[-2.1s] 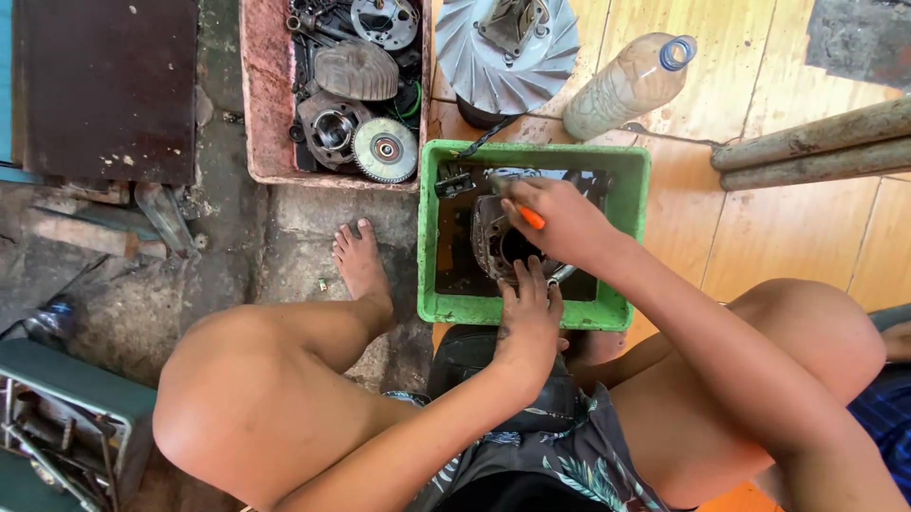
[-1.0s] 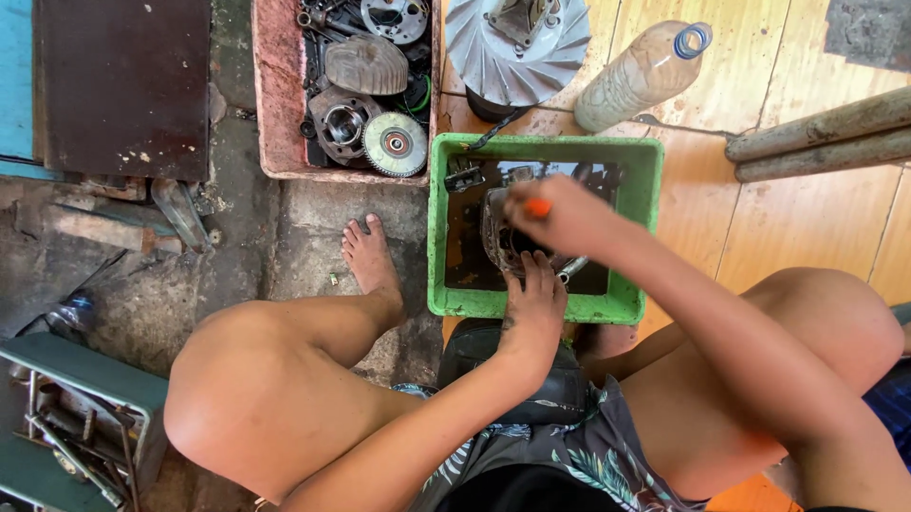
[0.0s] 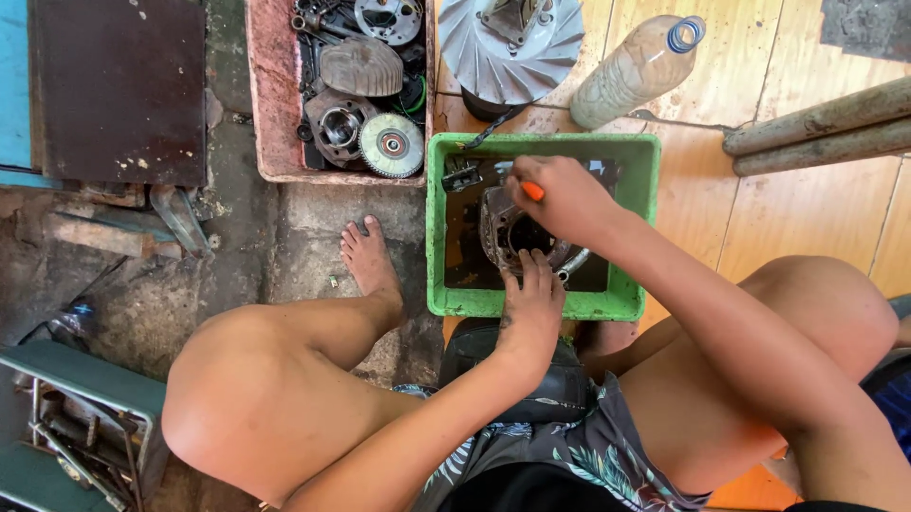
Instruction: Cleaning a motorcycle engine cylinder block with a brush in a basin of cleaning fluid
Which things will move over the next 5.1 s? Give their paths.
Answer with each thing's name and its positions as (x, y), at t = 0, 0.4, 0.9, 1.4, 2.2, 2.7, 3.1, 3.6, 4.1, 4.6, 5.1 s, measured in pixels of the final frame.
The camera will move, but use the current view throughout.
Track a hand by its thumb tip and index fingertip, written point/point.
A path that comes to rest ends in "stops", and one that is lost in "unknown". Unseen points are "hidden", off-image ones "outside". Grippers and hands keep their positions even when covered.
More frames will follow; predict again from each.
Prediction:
orange-handled paintbrush: (520, 183) (502, 214) (485, 202) (478, 223) (517, 201) (524, 185) (524, 187) (514, 192) (547, 173) (581, 176) (593, 204)
right hand: (512, 188)/(519, 188) (487, 218)/(487, 221) (479, 207)/(483, 207) (472, 238)/(479, 237) (509, 207)/(509, 204) (517, 191)/(519, 185) (515, 200)/(517, 194) (498, 208)/(498, 208) (531, 191)/(533, 189) (559, 186)/(571, 191) (588, 220)/(600, 234)

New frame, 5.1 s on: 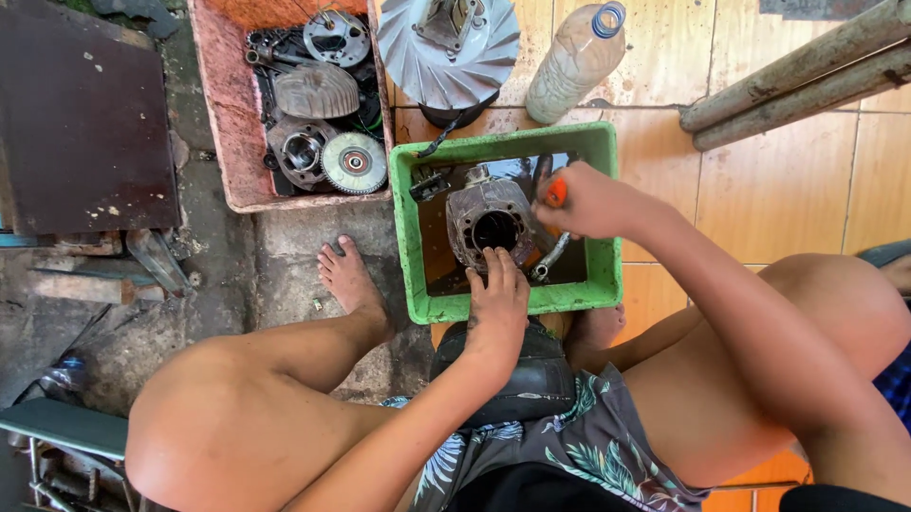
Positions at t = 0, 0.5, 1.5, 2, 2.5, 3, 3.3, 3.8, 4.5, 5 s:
orange-handled paintbrush: (547, 196) (555, 208) (559, 235) (557, 263) (577, 230) (539, 297) (540, 298) (568, 246) (524, 306) (597, 241)
left hand: (526, 321)/(514, 274) (522, 323)/(513, 276) (520, 316)/(506, 278) (479, 300)/(500, 248) (487, 277)/(500, 246) (484, 287)/(502, 249) (485, 290)/(504, 250) (486, 288)/(503, 251) (479, 271)/(505, 248) (503, 297)/(513, 252)
right hand: (544, 212)/(557, 224) (535, 212)/(545, 231) (545, 244)/(549, 255) (549, 275)/(550, 277) (564, 239)/(564, 238) (533, 308)/(543, 306) (533, 310)/(540, 308) (564, 256)/(568, 252) (550, 334)/(528, 319) (585, 269)/(576, 254)

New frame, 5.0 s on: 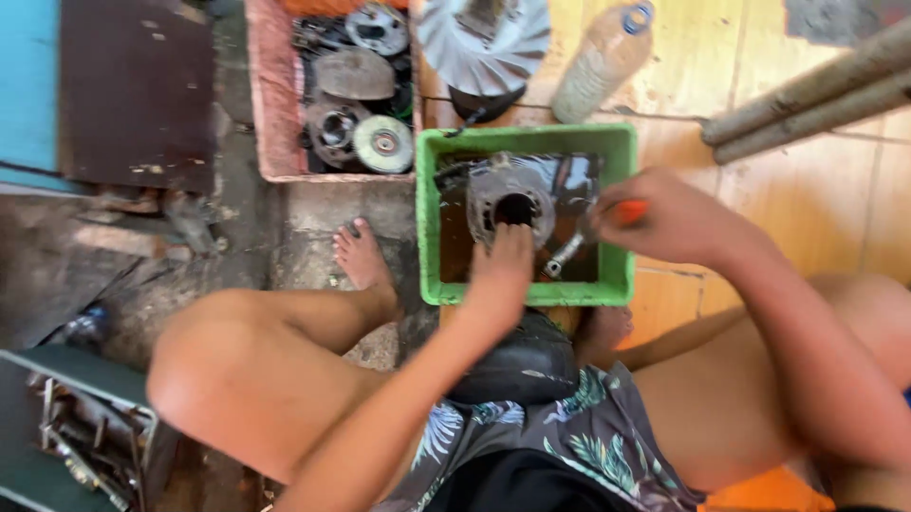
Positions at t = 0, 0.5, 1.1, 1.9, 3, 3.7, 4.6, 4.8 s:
orange-handled paintbrush: (612, 213) (498, 238) (485, 205) (470, 197) (464, 211) (467, 177) (515, 143) (520, 148)
left hand: (515, 274)/(529, 230) (587, 281)/(570, 266) (587, 272)/(565, 234) (598, 272)/(564, 241) (587, 272)/(561, 237) (586, 270)/(562, 238) (581, 257)/(534, 207) (583, 255)/(534, 206)
right hand: (598, 238)/(591, 226) (493, 261)/(502, 252) (482, 216)/(482, 208) (458, 202)/(464, 202) (457, 233)/(457, 230) (456, 196)/(462, 191) (502, 148)/(503, 132) (504, 149)/(505, 138)

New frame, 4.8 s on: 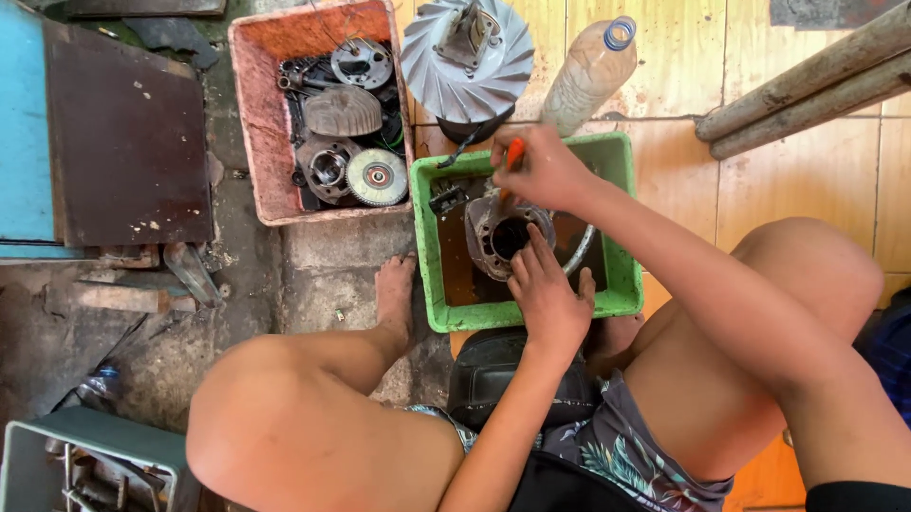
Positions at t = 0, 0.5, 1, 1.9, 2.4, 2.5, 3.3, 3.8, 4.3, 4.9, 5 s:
orange-handled paintbrush: (510, 172) (509, 187) (496, 182) (515, 166) (552, 173) (552, 169) (573, 206) (574, 251) (575, 267) (560, 284) (561, 279)
left hand: (586, 272)/(531, 227) (588, 277)/(532, 231) (522, 320)/(524, 248) (492, 297)/(519, 249) (484, 301)/(522, 248) (483, 305)/(523, 248) (479, 302)/(522, 246) (480, 279)/(513, 248) (484, 271)/(494, 267) stops
right hand: (494, 175)/(494, 164) (496, 201)/(495, 176) (502, 192)/(498, 168) (499, 180)/(503, 170) (542, 187)/(553, 194) (536, 171)/(544, 177) (560, 218)/(566, 220) (561, 262)/(562, 262) (597, 278)/(577, 275) (600, 296)/(556, 286) (596, 296)/(559, 289)

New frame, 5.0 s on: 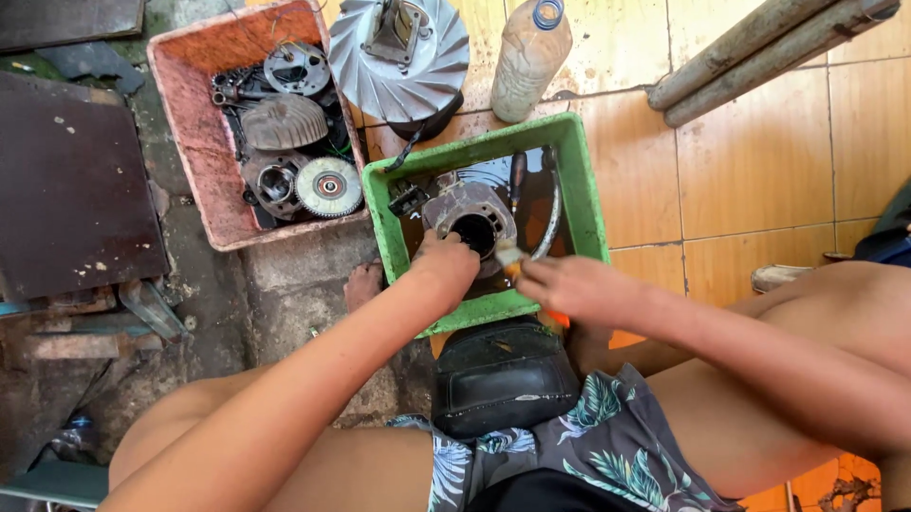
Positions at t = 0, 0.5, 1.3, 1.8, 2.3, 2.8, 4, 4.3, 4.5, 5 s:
orange-handled paintbrush: (527, 276) (523, 277) (492, 306) (476, 312) (499, 302) (537, 274) (505, 150) (489, 149) (488, 143) (478, 144)
left hand: (450, 278)/(464, 269) (446, 278)/(463, 268) (459, 222)/(475, 217) (453, 225)/(471, 222) (451, 225)/(468, 219) (476, 252)/(470, 214) (473, 298)/(505, 259) (480, 299)/(502, 269) (483, 302)/(497, 275) (476, 305)/(486, 281)
right hand: (564, 289)/(525, 287) (562, 287)/(527, 288) (499, 306)/(483, 301) (477, 328)/(471, 316) (499, 315)/(496, 305) (543, 291)/(529, 269) (500, 134)/(502, 153) (484, 136)/(494, 151) (475, 127)/(478, 141) (468, 151)/(468, 160)

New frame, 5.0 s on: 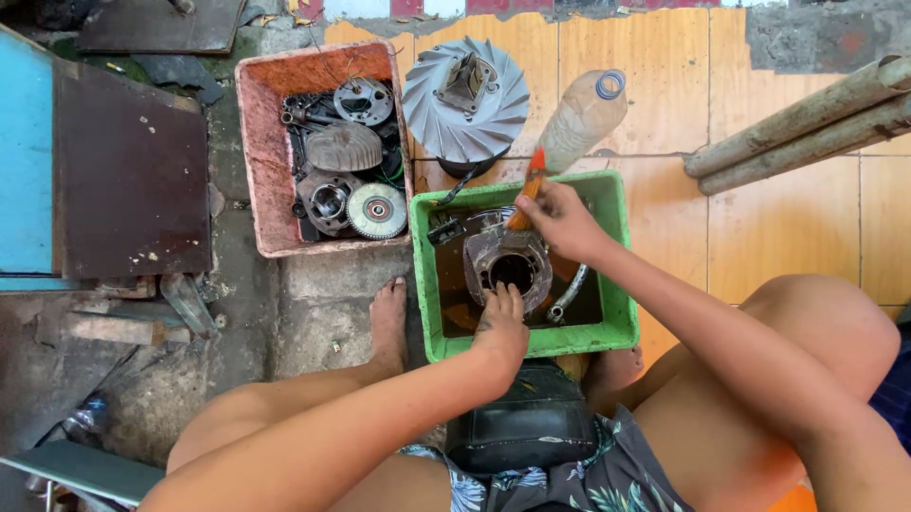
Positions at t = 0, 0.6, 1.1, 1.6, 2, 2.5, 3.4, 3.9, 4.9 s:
orange-handled paintbrush: (530, 192) (466, 205) (506, 252) (524, 290) (522, 289) (528, 297) (516, 289) (535, 306) (524, 278)
left hand: (502, 341)/(514, 320) (498, 347)/(511, 317) (491, 351)/(506, 320) (501, 352)/(507, 314) (508, 344)/(510, 308) (496, 351)/(511, 308) (488, 365)/(512, 311) (493, 358)/(513, 313) (484, 369)/(509, 312)
right hand: (519, 197)/(518, 205) (456, 215)/(475, 213) (499, 267)/(517, 260) (532, 305)/(538, 306) (526, 313)/(530, 314) (528, 302)/(530, 301) (518, 293)/(520, 290) (540, 318)/(544, 316) (541, 279)/(530, 279)

